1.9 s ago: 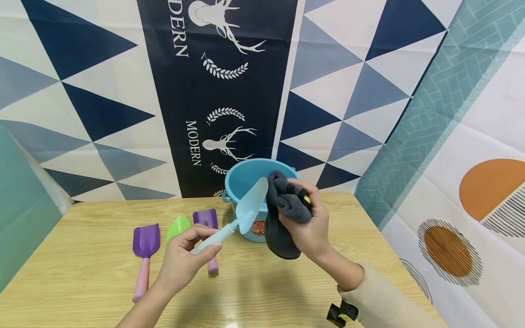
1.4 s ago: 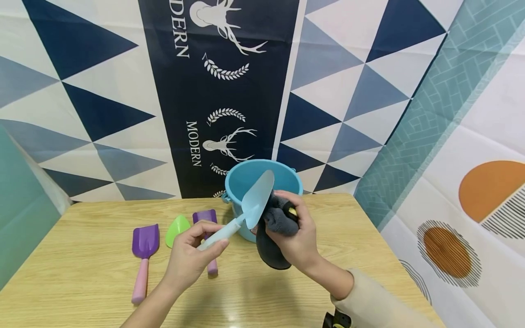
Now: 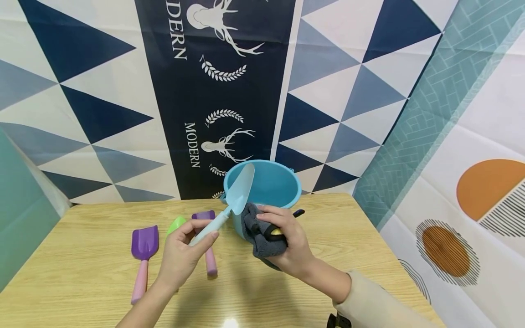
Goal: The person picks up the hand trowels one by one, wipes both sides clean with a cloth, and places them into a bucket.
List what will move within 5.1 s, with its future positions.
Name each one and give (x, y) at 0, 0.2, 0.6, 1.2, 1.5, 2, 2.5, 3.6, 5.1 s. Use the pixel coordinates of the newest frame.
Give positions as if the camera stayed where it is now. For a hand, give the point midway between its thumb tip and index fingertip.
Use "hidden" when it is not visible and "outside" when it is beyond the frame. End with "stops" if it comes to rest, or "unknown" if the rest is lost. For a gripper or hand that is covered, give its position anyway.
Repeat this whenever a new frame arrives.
light blue trowel: (231, 207) (230, 207) (228, 205) (228, 202) (225, 196) (223, 189) (225, 184) (233, 179) (232, 184)
dark gray cloth with yellow patch: (266, 235) (267, 235) (271, 235) (273, 238) (274, 238) (275, 242) (274, 246) (275, 251) (274, 256)
left hand: (224, 229) (222, 228) (220, 228) (219, 219) (216, 210) (214, 201) (216, 194) (226, 181) (234, 173)
right hand: (265, 229) (266, 231) (273, 229) (274, 233) (274, 235) (273, 240) (272, 246) (272, 251) (273, 259)

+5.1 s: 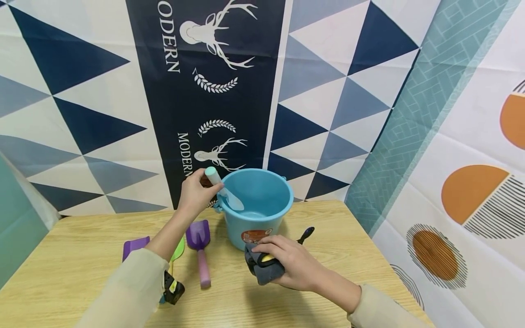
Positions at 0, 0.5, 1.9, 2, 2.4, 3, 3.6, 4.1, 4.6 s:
left hand: (227, 180) (229, 179) (234, 184) (234, 184) (235, 183) (235, 186) (235, 187) (234, 186) (228, 186)

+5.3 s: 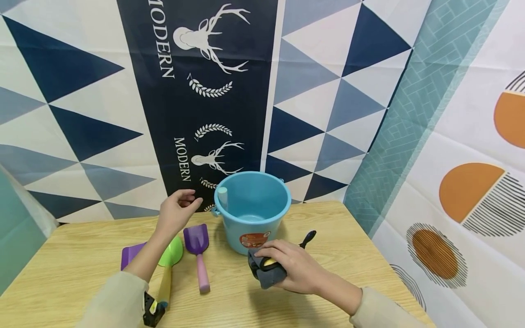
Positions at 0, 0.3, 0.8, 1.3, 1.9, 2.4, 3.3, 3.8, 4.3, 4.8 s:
purple trowel with pink handle: (131, 257) (131, 257) (131, 257) (131, 257) (131, 257) (131, 257) (131, 257) (125, 286) (126, 285) (129, 281)
left hand: (206, 196) (196, 202) (183, 210) (173, 220) (157, 237) (146, 256) (141, 274) (141, 282) (143, 286) (140, 287)

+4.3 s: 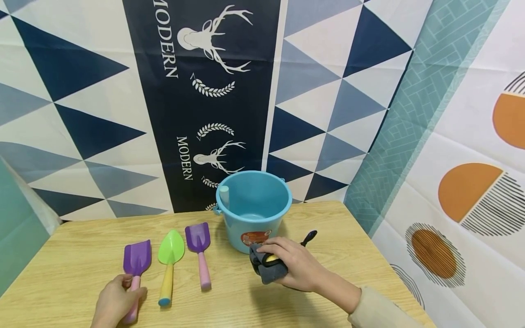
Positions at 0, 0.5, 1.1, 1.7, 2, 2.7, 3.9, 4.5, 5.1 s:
dark gray cloth with yellow patch: (270, 262) (270, 262) (272, 262) (273, 262) (272, 262) (271, 260) (269, 262) (263, 262) (258, 261)
purple trowel with pink handle: (136, 276) (138, 273) (136, 273) (140, 268) (141, 265) (149, 260) (168, 268) (177, 272) (200, 270)
left hand: (145, 283) (142, 284) (139, 282) (137, 277) (138, 277) (142, 282) (169, 286) (181, 288) (199, 288)

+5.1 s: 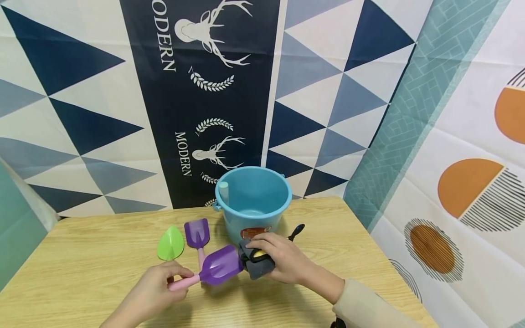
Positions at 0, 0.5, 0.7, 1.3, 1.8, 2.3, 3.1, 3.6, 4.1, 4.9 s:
dark gray cloth with yellow patch: (258, 258) (252, 263) (250, 267) (252, 273) (267, 267) (255, 268) (254, 274) (269, 261) (257, 270) (260, 264)
purple trowel with pink handle: (202, 276) (218, 278) (224, 277) (227, 271) (221, 272) (228, 270) (230, 268) (224, 267) (229, 264) (229, 271)
left hand: (199, 285) (218, 285) (223, 283) (225, 278) (220, 279) (227, 278) (228, 277) (223, 277) (229, 273) (227, 279)
right hand: (259, 260) (252, 265) (250, 270) (251, 273) (265, 269) (255, 268) (253, 270) (264, 258) (255, 267) (257, 262)

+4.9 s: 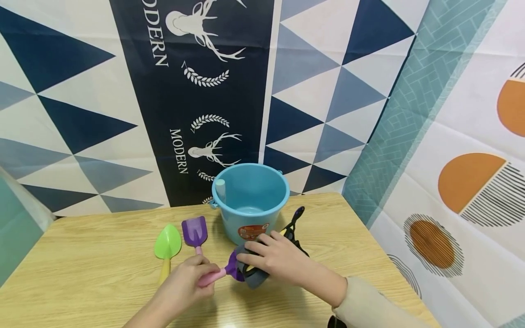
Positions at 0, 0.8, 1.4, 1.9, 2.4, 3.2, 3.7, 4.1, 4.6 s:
dark gray cloth with yellow patch: (258, 263) (269, 249) (251, 266) (262, 256) (252, 273) (254, 265) (266, 253) (276, 242) (274, 244)
purple trowel with pink handle: (226, 271) (222, 269) (227, 270) (221, 266) (226, 265) (222, 270) (217, 270) (211, 267) (215, 256)
left hand: (224, 279) (219, 279) (226, 278) (220, 276) (225, 275) (221, 281) (217, 280) (210, 278) (216, 267)
right hand: (255, 261) (267, 250) (248, 259) (259, 251) (251, 271) (252, 260) (265, 253) (274, 239) (272, 228)

